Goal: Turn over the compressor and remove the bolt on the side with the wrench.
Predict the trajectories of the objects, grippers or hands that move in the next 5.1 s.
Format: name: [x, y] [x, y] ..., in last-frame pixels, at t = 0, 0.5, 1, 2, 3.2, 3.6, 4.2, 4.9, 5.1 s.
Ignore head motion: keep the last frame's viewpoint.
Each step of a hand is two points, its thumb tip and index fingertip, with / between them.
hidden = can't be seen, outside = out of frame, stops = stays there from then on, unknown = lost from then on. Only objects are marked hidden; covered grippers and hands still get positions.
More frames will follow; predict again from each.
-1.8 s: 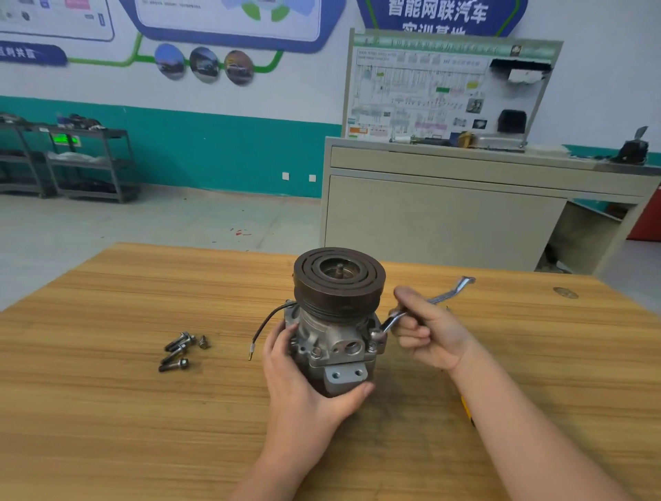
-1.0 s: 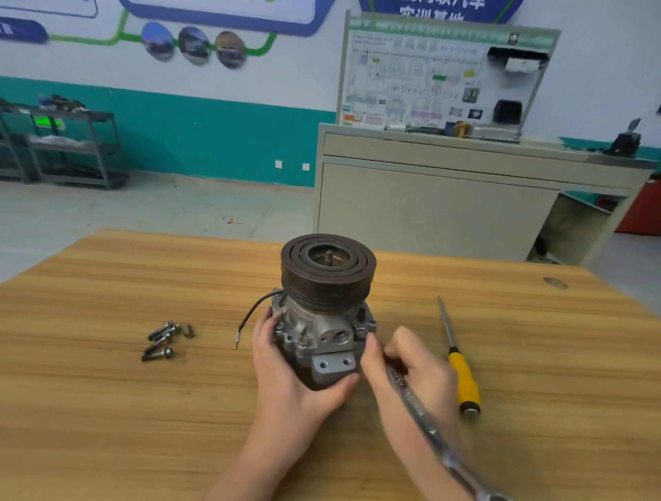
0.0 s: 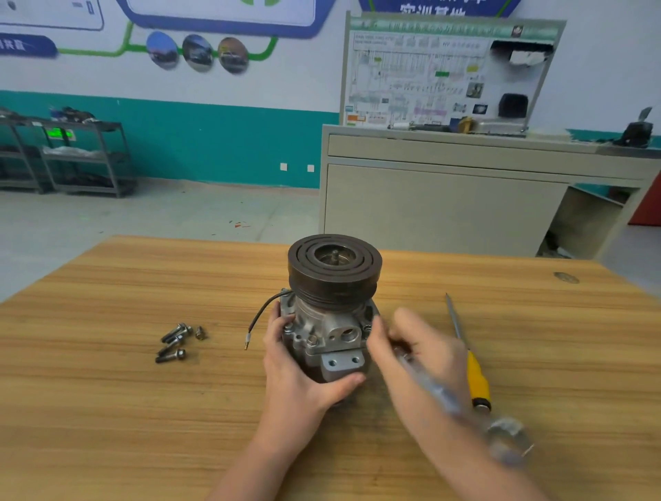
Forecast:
silver offset ring wrench: [434, 388] [427, 289] [475, 332] [461, 295] [453, 293] [473, 362] [425, 294] [436, 407] [457, 312]
right hand: [370, 323]/[396, 356] [386, 302]/[408, 303] [409, 303]/[434, 334] [410, 275]/[436, 294] [398, 280]/[422, 293] [385, 307]/[395, 343] [392, 278]/[406, 288] [369, 333]/[391, 370] [390, 308]/[416, 314]

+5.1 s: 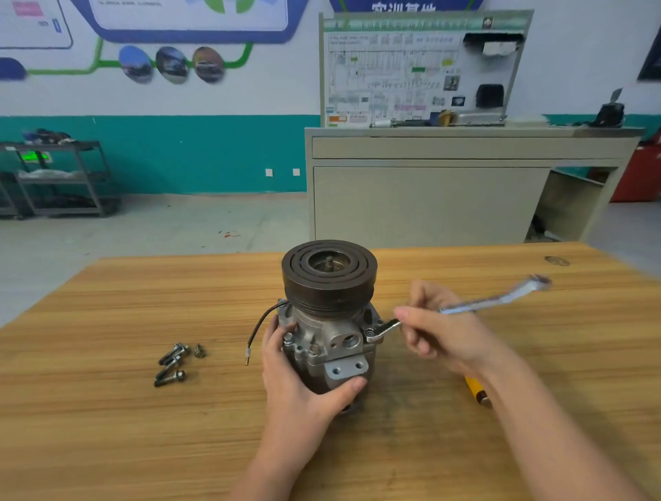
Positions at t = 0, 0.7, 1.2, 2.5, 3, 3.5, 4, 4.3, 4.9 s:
silver offset ring wrench: [456, 309] [474, 354] [451, 312] [441, 289] [454, 375] [429, 296] [428, 365] [448, 360] [439, 357]
right hand: [389, 310]/[416, 314] [389, 309]/[405, 347] [398, 314]/[417, 317] [395, 281]/[416, 291] [377, 319]/[391, 359] [390, 301]/[400, 305] [360, 350]/[392, 343] [370, 342]/[399, 341] [369, 340]/[400, 330]

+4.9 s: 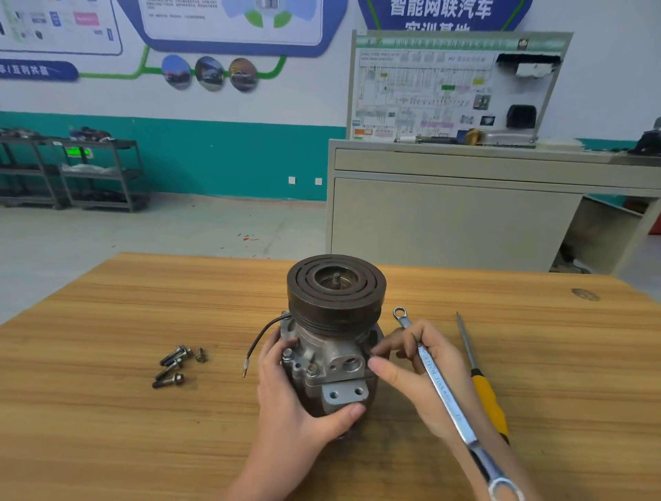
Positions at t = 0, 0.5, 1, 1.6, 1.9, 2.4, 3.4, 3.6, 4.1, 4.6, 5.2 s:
silver offset ring wrench: [445, 393] [450, 399] [433, 400] [442, 403] [441, 404] [429, 403] [437, 406] [433, 403] [443, 404] [432, 404] [439, 405]

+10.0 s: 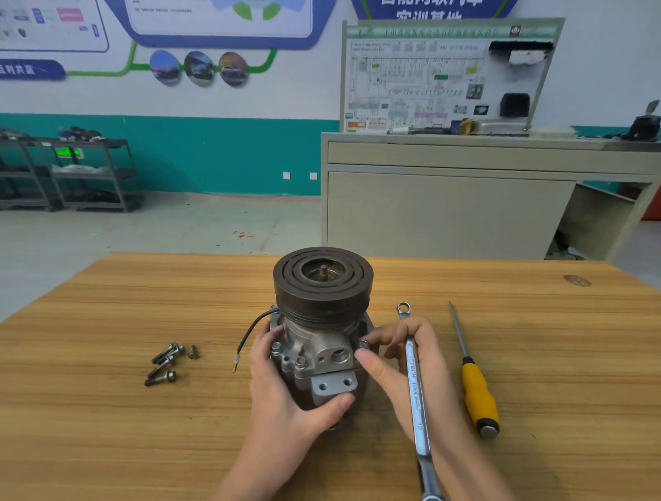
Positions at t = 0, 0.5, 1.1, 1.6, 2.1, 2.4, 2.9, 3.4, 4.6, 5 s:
metal compressor with dark pulley: [322, 334] [322, 333] [323, 334] [323, 339] [323, 339] [323, 339] [323, 339] [325, 342] [326, 349] [327, 349]
silver offset ring wrench: [416, 396] [432, 398] [424, 394] [415, 408] [481, 394] [482, 392] [465, 384] [417, 444] [485, 412] [452, 316]
steel hex bolt: [364, 345] [364, 346] [363, 341] [344, 370] [270, 372] [231, 372] [173, 374] stops
left hand: [359, 407]/[284, 322] [358, 405]/[288, 322] [359, 406]/[288, 324] [347, 382]/[351, 372] [186, 344]/[191, 354] [183, 375]/[182, 380] [262, 287]/[274, 282] [271, 307]/[295, 295] [298, 343]/[280, 319] [304, 348]/[269, 319]
right hand: [355, 359]/[386, 344] [369, 350]/[386, 339] [357, 352]/[384, 337] [346, 378]/[379, 363] [446, 322]/[388, 338] [440, 324]/[389, 345] [399, 336]/[387, 342] [356, 388]/[367, 398] [415, 341]/[422, 379] [412, 295]/[419, 311]

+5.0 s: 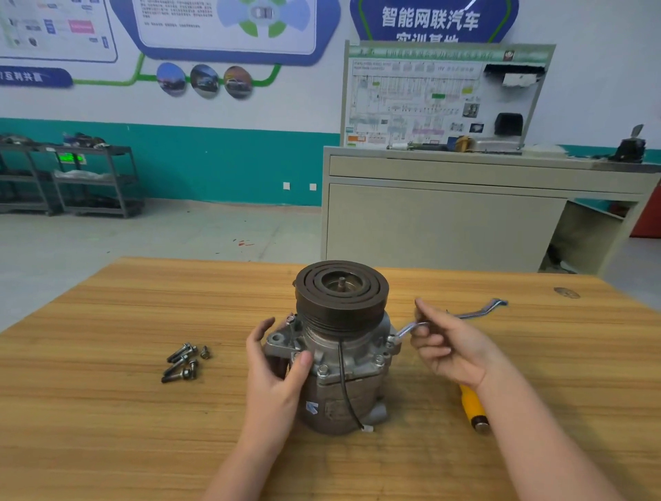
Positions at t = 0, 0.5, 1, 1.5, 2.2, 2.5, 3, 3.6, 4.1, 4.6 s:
silver offset ring wrench: [450, 319] [494, 379] [405, 403] [419, 301] [470, 382] [470, 408] [463, 309] [416, 407] [450, 313] [505, 375]
left hand: [317, 346]/[283, 320] [308, 352]/[288, 324] [303, 356]/[290, 331] [301, 355]/[289, 329] [308, 360]/[294, 329] [305, 358]/[298, 336] [309, 355]/[297, 335] [308, 346]/[298, 336] [306, 358]/[297, 331] [302, 353]/[302, 336]
right hand: [415, 300]/[420, 315] [419, 322]/[437, 359] [379, 339]/[390, 370] [397, 308]/[402, 312] [406, 327]/[426, 362] [400, 338]/[422, 371] [424, 283]/[442, 300] [381, 337]/[395, 382] [411, 293]/[418, 311] [430, 315]/[428, 351]

